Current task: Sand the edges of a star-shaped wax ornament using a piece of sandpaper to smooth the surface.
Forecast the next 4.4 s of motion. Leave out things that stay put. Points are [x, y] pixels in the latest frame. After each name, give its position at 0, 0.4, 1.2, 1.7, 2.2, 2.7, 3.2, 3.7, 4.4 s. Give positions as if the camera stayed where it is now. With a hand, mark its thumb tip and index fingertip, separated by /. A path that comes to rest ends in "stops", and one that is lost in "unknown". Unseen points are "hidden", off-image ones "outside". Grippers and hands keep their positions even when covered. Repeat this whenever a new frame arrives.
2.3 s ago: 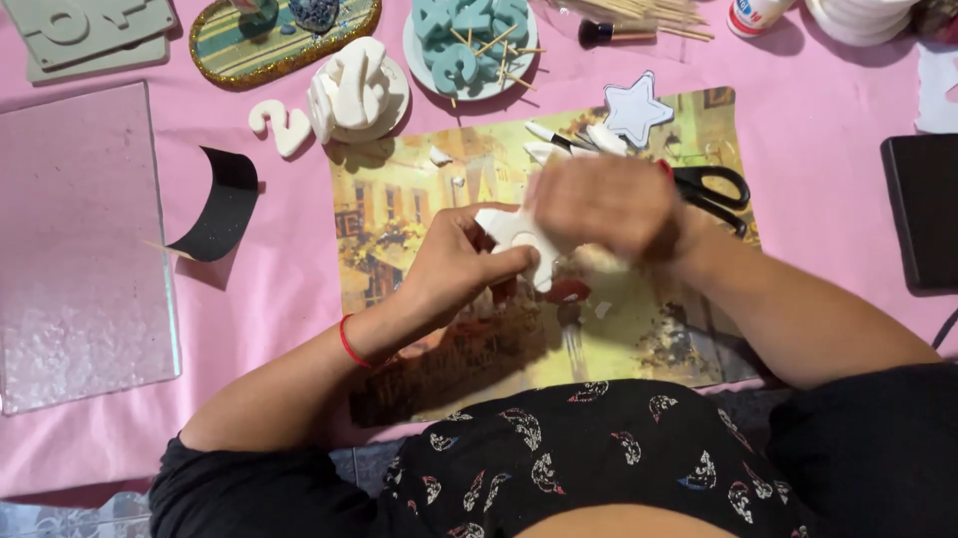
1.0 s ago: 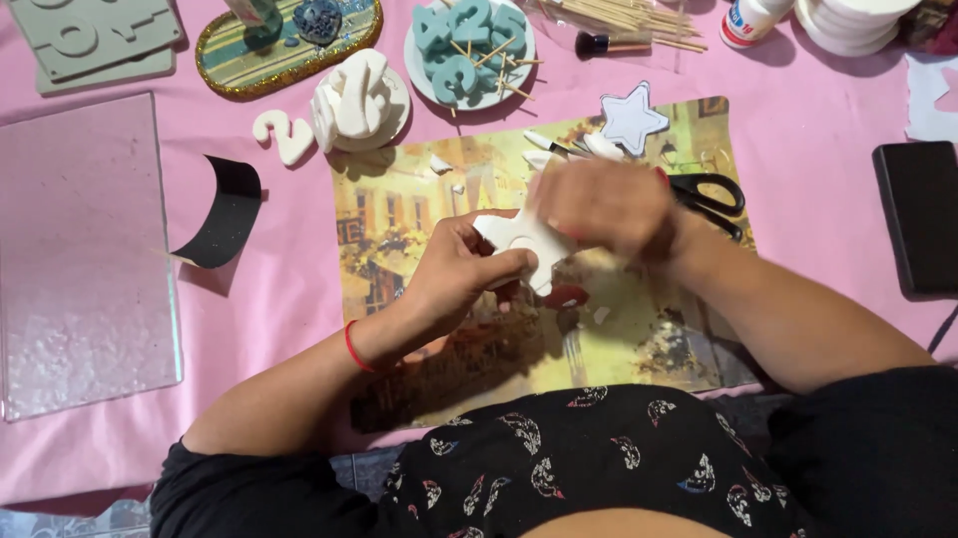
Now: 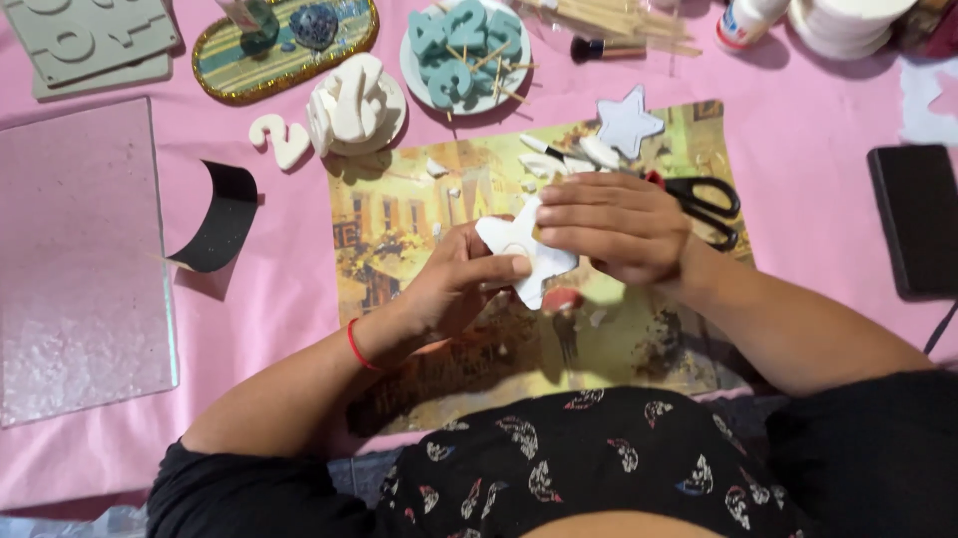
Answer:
white wax star ornament: [525, 253] [529, 255] [508, 239] [507, 235] [504, 228] [507, 233] [489, 221] [491, 224] [508, 235]
small folded piece of sandpaper: [537, 230] [550, 206] [573, 163] [565, 173] [557, 184] [549, 194] [542, 204] [534, 215] hidden
left hand: [527, 261]/[525, 236] [529, 266]/[528, 238] [512, 236]/[507, 218] [522, 246]/[520, 226] [523, 242]/[514, 222] [522, 247]/[516, 236] [508, 234]/[502, 229] [513, 238]/[502, 222] [527, 250]/[515, 221]
right hand: [579, 247]/[539, 239] [557, 221]/[549, 203] [586, 157]/[577, 160] [594, 221]/[561, 215] [589, 171]/[557, 172] [556, 228]/[549, 201] [553, 229]/[549, 206] [569, 222]/[535, 219] [585, 176]/[563, 196]

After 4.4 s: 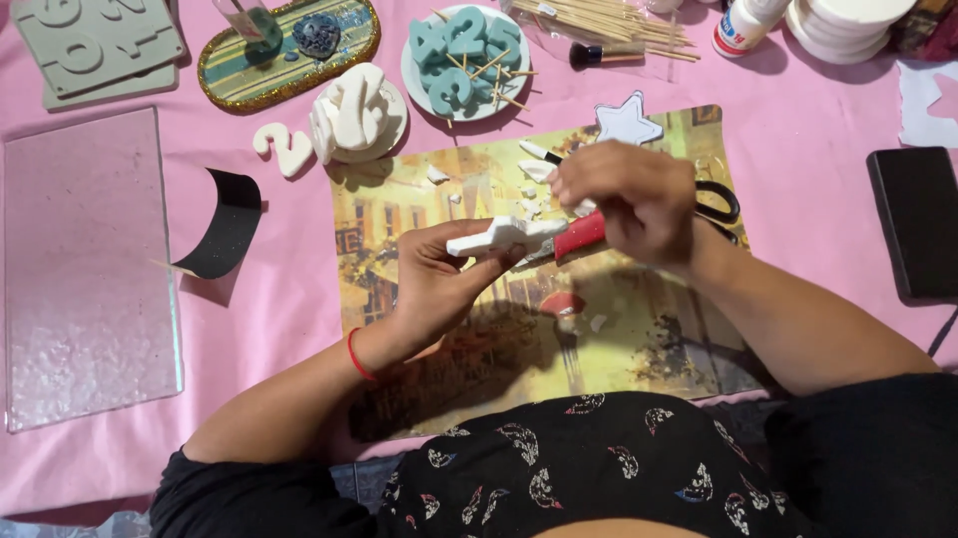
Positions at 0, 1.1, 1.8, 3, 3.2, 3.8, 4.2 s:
white wax star ornament: [506, 238] [507, 245] [514, 248] [524, 259] stops
small folded piece of sandpaper: hidden [532, 233] [536, 227] [560, 174] [557, 179] [546, 195] [539, 206]
left hand: [525, 253]/[513, 224] [526, 263]/[518, 233] [536, 273]/[526, 256] [530, 269]/[516, 257] [521, 264]/[508, 257] stops
right hand: [581, 179]/[560, 199] [553, 200]/[547, 229] [549, 230]/[541, 237] [569, 213]/[559, 194] [546, 234]/[546, 212] [568, 215]/[556, 190] [547, 243]/[541, 231]

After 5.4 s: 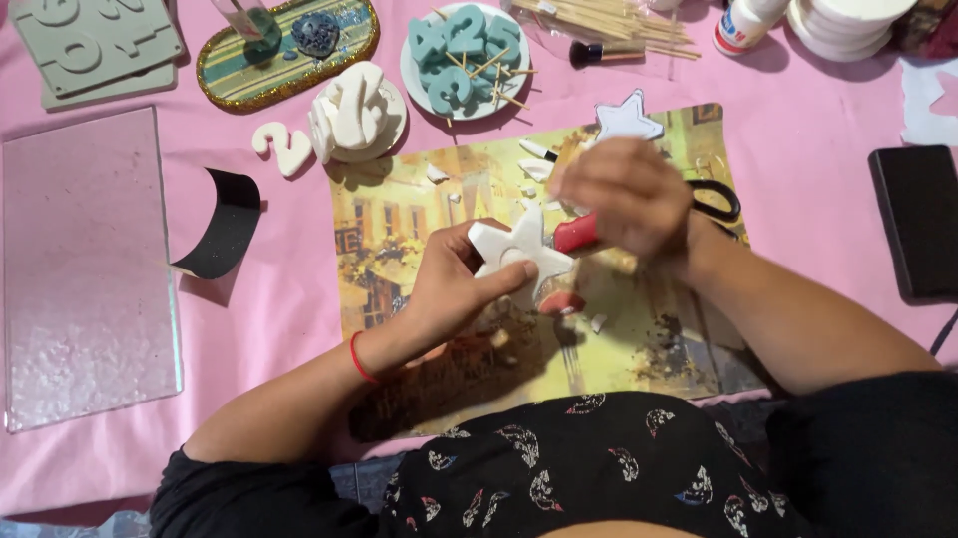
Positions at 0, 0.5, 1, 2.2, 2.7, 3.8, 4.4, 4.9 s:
white wax star ornament: [521, 256] [514, 250] [524, 256] [502, 232] [499, 240] [489, 237] [494, 234] [498, 240]
small folded piece of sandpaper: hidden hidden [556, 170] [583, 136] hidden [529, 229] [541, 195] hidden
left hand: [536, 273]/[523, 257] [529, 268]/[516, 253] [540, 279]/[529, 262] [507, 242]/[501, 232] [513, 241]/[514, 229] [503, 236]/[504, 221] [503, 232]/[504, 221] [509, 237]/[510, 227]
right hand: [574, 203]/[558, 189] [548, 221]/[549, 176] [562, 202]/[550, 185] [590, 128]/[576, 120] [554, 247]/[525, 242] [555, 239]/[531, 230] [551, 215]/[536, 194] [557, 218]/[539, 203]

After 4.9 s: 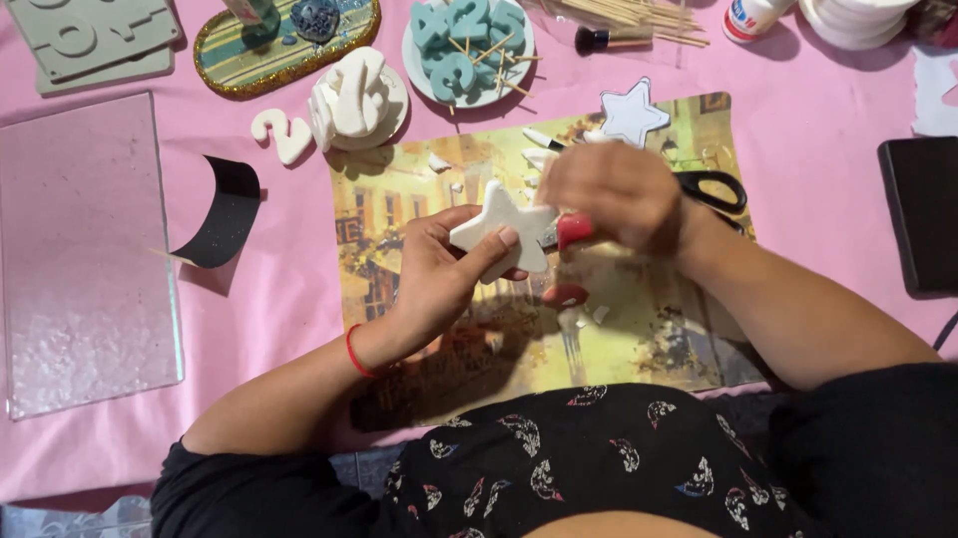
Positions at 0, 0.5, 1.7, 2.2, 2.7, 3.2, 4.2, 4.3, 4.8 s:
white wax star ornament: [503, 232] [509, 242] [528, 264] [528, 256] [533, 263] [530, 264] [524, 253] [524, 250] [522, 260]
left hand: [514, 229]/[515, 219] [518, 235]/[519, 231] [538, 262]/[535, 255] [534, 263]/[540, 250] [539, 268]/[542, 258] [536, 264]/[541, 255] [523, 265]/[532, 253] [519, 266]/[531, 251] [526, 263]/[533, 250]
right hand: [563, 211]/[545, 195] [551, 228]/[528, 220] [555, 217]/[544, 199] [573, 169]/[543, 173] [559, 210]/[539, 186] [565, 223]/[536, 206] [555, 198]/[538, 226] [564, 175]/[550, 204] [560, 228]/[519, 222]

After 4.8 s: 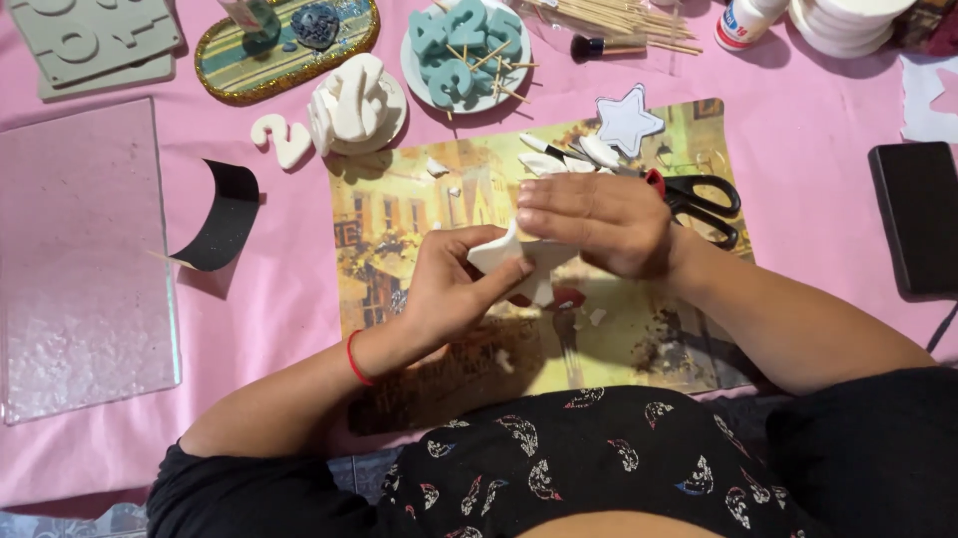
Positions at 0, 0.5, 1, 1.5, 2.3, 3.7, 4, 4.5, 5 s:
white wax star ornament: [519, 262] [523, 255] [502, 231] [499, 232] [529, 271] [519, 253] [520, 256] [518, 252] [526, 266]
small folded piece of sandpaper: [542, 207] [544, 200] [546, 192] [521, 225] hidden [533, 236] [527, 238] [538, 214] [551, 187]
left hand: [524, 264]/[530, 251] [520, 262]/[527, 248] [508, 237]/[512, 222] [508, 241]/[517, 230] [530, 274]/[533, 265] [514, 264]/[524, 253] [513, 262]/[523, 254] [523, 254]/[524, 248] [532, 264]/[529, 261]
right hand: [556, 229]/[516, 224] [567, 201]/[526, 204] [580, 190]/[544, 176] [556, 236]/[521, 216] [584, 219]/[545, 206] [579, 203]/[543, 221] [562, 215]/[531, 223] [594, 173]/[556, 164] [552, 220]/[532, 188]

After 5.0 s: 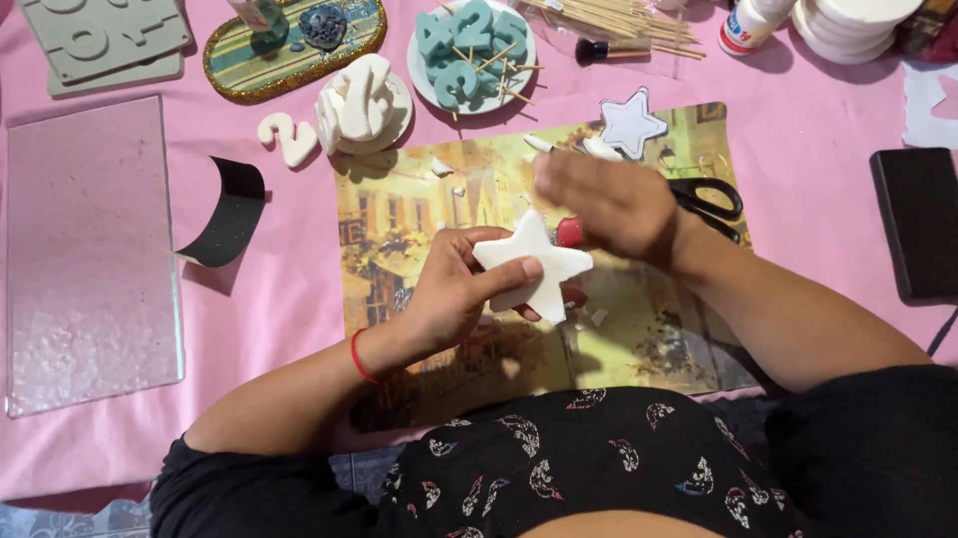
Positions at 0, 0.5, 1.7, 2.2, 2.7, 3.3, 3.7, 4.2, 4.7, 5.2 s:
white wax star ornament: [531, 265] [511, 241] [512, 246] [503, 230] [517, 241] [527, 250] [528, 259] [524, 251] [521, 240] [518, 237]
small folded piece of sandpaper: [556, 187] [570, 159] hidden [531, 222] hidden hidden hidden hidden hidden hidden
left hand: [537, 262]/[534, 260] [534, 246]/[511, 232] [529, 249]/[513, 229] [531, 237]/[516, 222] [524, 236]/[513, 222] [537, 244]/[527, 234] [527, 247]/[529, 235] [533, 242]/[534, 230] [532, 244]/[518, 225] [531, 245]/[516, 227]
right hand: [557, 219]/[537, 187] [589, 158]/[571, 142] [570, 204]/[538, 197] [544, 215]/[527, 208] [589, 193]/[558, 160] [578, 212]/[559, 174] [567, 237]/[537, 201] [581, 241]/[542, 213] [583, 199]/[559, 170] [585, 179]/[554, 152]

